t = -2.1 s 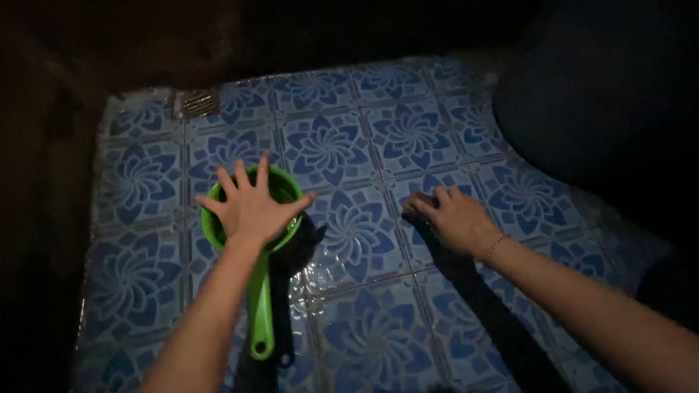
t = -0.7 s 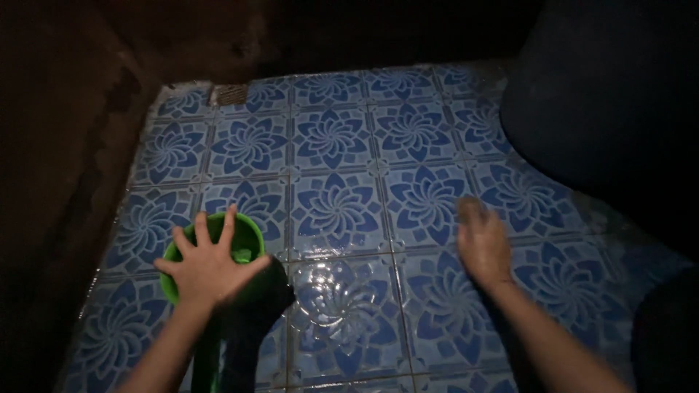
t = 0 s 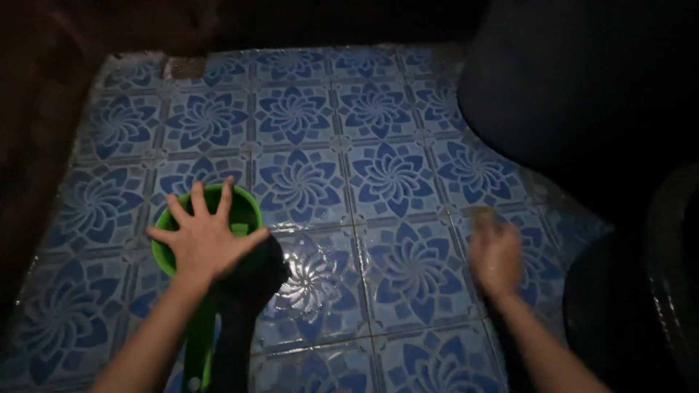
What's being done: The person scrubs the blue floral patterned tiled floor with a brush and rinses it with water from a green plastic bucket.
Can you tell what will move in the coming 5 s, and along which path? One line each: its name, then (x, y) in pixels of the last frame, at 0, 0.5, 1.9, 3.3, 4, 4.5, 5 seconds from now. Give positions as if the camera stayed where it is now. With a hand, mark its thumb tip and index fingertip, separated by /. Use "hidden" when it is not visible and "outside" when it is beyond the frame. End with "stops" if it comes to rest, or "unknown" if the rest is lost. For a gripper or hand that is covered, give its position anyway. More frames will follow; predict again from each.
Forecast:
green plastic water dipper: (208, 237) (215, 234) (226, 234) (223, 229) (222, 229) (231, 230) (231, 230)
wooden scrub brush: (486, 226) (350, 299) (511, 234) (541, 266) (505, 222) (503, 241) (353, 259)
left hand: (268, 232)/(226, 179) (273, 223)/(230, 177) (282, 224)/(241, 179) (277, 218)/(238, 174) (281, 212)/(237, 169) (253, 217)/(249, 231) (301, 212)/(266, 168)
right hand: (475, 227)/(489, 224) (353, 316)/(343, 289) (500, 240)/(509, 222) (521, 271)/(541, 260) (489, 231)/(500, 217) (489, 251)/(502, 234) (350, 271)/(361, 278)

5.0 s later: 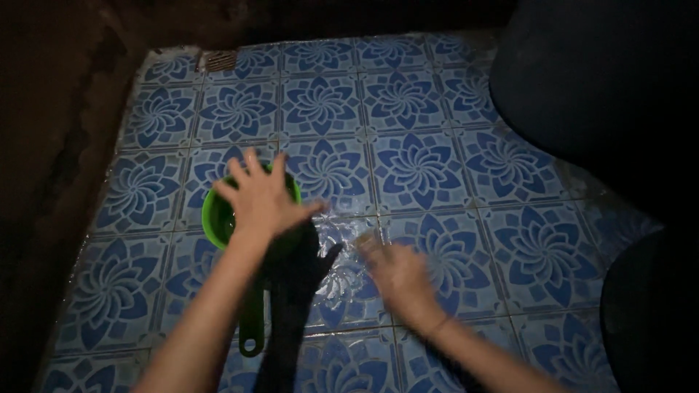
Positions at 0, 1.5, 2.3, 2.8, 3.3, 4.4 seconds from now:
green plastic water dipper: (252, 214) (151, 265) (156, 273) stops
wooden scrub brush: (376, 252) (264, 302) (281, 276) (289, 263) (310, 240) (292, 236)
left hand: (322, 202)/(287, 157) (219, 263)/(190, 206) (225, 265)/(186, 209) (225, 267)/(187, 209) (227, 268)/(188, 209) (227, 264)/(184, 204)
right hand: (372, 264)/(383, 272) (271, 312)/(265, 289) (274, 279)/(277, 255) (279, 267)/(290, 245) (293, 239)/(305, 230) (276, 243)/(283, 220)

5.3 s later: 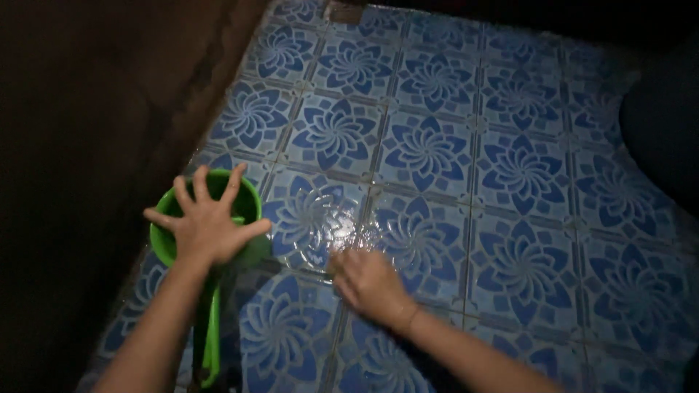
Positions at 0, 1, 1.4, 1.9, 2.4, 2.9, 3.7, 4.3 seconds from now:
wooden scrub brush: (346, 266) (405, 186) (353, 265) (358, 245) (416, 199) (496, 214) (508, 262) (381, 262)
left hand: (277, 227)/(242, 166) (281, 224)/(241, 167) (280, 222)/(241, 165) (278, 218)/(240, 162) (277, 217)/(238, 161) (276, 213)/(238, 157) stops
right hand: (343, 273)/(342, 253) (387, 189)/(391, 176) (349, 271)/(343, 247) (356, 250)/(350, 236) (403, 201)/(404, 186) (488, 214)/(492, 209) (497, 262)/(499, 252) (372, 265)/(373, 264)

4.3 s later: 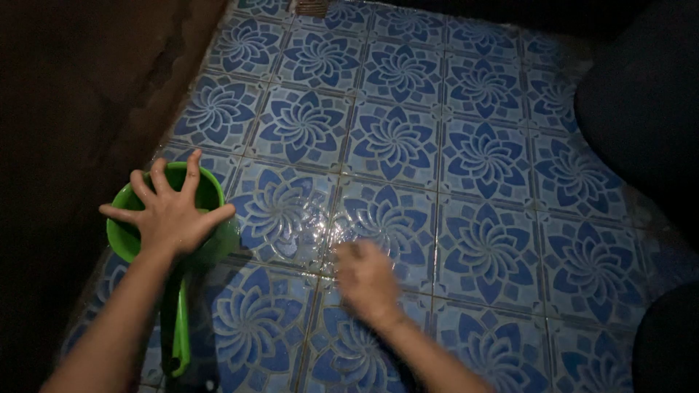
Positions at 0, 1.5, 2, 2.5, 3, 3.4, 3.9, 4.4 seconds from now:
green plastic water dipper: (166, 218) (164, 215) (171, 213) (171, 213) (172, 209) (176, 214) (206, 205) (204, 202)
wooden scrub brush: (349, 259) (337, 238) (349, 211) (423, 182) (367, 223) (335, 209) (371, 238) (368, 218)
left hand: (236, 210)/(197, 155) (234, 203)/(190, 147) (241, 202)/(196, 147) (242, 203)/(196, 146) (244, 200)/(198, 142) (247, 204)/(200, 144) (263, 216)/(241, 155) (234, 244)/(246, 161)
right hand: (340, 262)/(343, 260) (329, 244)/(326, 231) (342, 215)/(342, 206) (404, 182)/(410, 166) (358, 230)/(355, 212) (329, 220)/(324, 196) (381, 258)/(350, 229) (353, 288)/(331, 241)

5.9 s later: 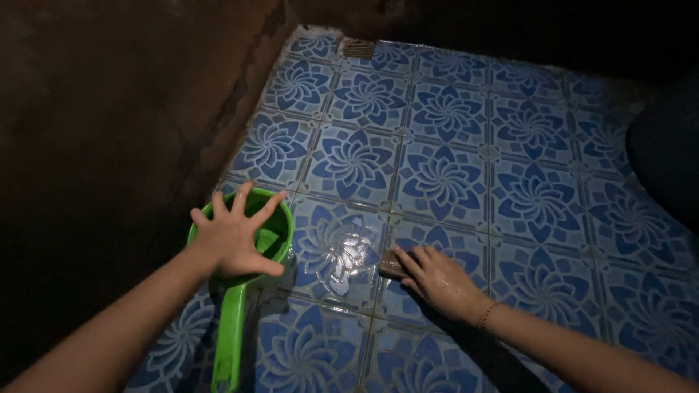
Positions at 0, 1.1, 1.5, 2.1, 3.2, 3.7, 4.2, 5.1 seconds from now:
green plastic water dipper: (240, 240) (231, 250) (230, 255) (231, 255) (231, 247) (237, 240) (243, 221) (242, 222)
wooden scrub brush: (402, 269) (395, 305) (369, 338) (338, 319) (379, 219) (476, 165) (382, 187) (340, 187)
left hand: (277, 278)/(282, 197) (275, 283)/(276, 200) (276, 286)/(275, 203) (277, 288)/(278, 205) (270, 291)/(281, 203) (272, 282)/(285, 196) (280, 259)/(286, 180) (278, 262)/(284, 181)
right hand: (403, 284)/(397, 246) (399, 312)/(390, 296) (375, 341)/(354, 323) (354, 316)/(337, 296) (387, 237)/(368, 217) (465, 176)/(467, 158) (394, 203)/(379, 179) (348, 200)/(338, 180)

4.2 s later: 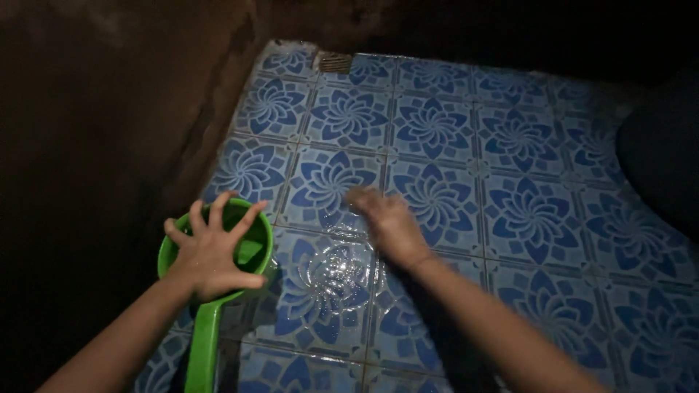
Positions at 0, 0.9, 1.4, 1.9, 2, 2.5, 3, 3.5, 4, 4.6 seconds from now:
green plastic water dipper: (216, 254) (214, 256) (212, 258) (180, 316) (169, 337) (170, 341) (170, 341) (170, 341) (171, 319) (146, 369)
wooden scrub brush: (365, 204) (321, 206) (393, 181) (341, 234) (347, 218) (326, 242) (342, 220) (269, 264) (273, 222) (277, 215)
left hand: (262, 288)/(263, 204) (259, 291)/(261, 205) (260, 292)/(262, 206) (231, 354)/(239, 258) (225, 370)/(233, 270) (207, 358)/(201, 315) (234, 298)/(233, 315) (249, 271)/(217, 226) (246, 328)/(205, 250) (220, 381)/(193, 292)
right hand: (380, 219)/(362, 195) (332, 218)/(320, 199) (387, 192)/(383, 176) (352, 250)/(334, 233) (347, 238)/(333, 215) (339, 264)/(315, 244) (352, 239)/(339, 216) (290, 277)/(264, 260) (292, 243)/(262, 222) (288, 241)/(268, 216)

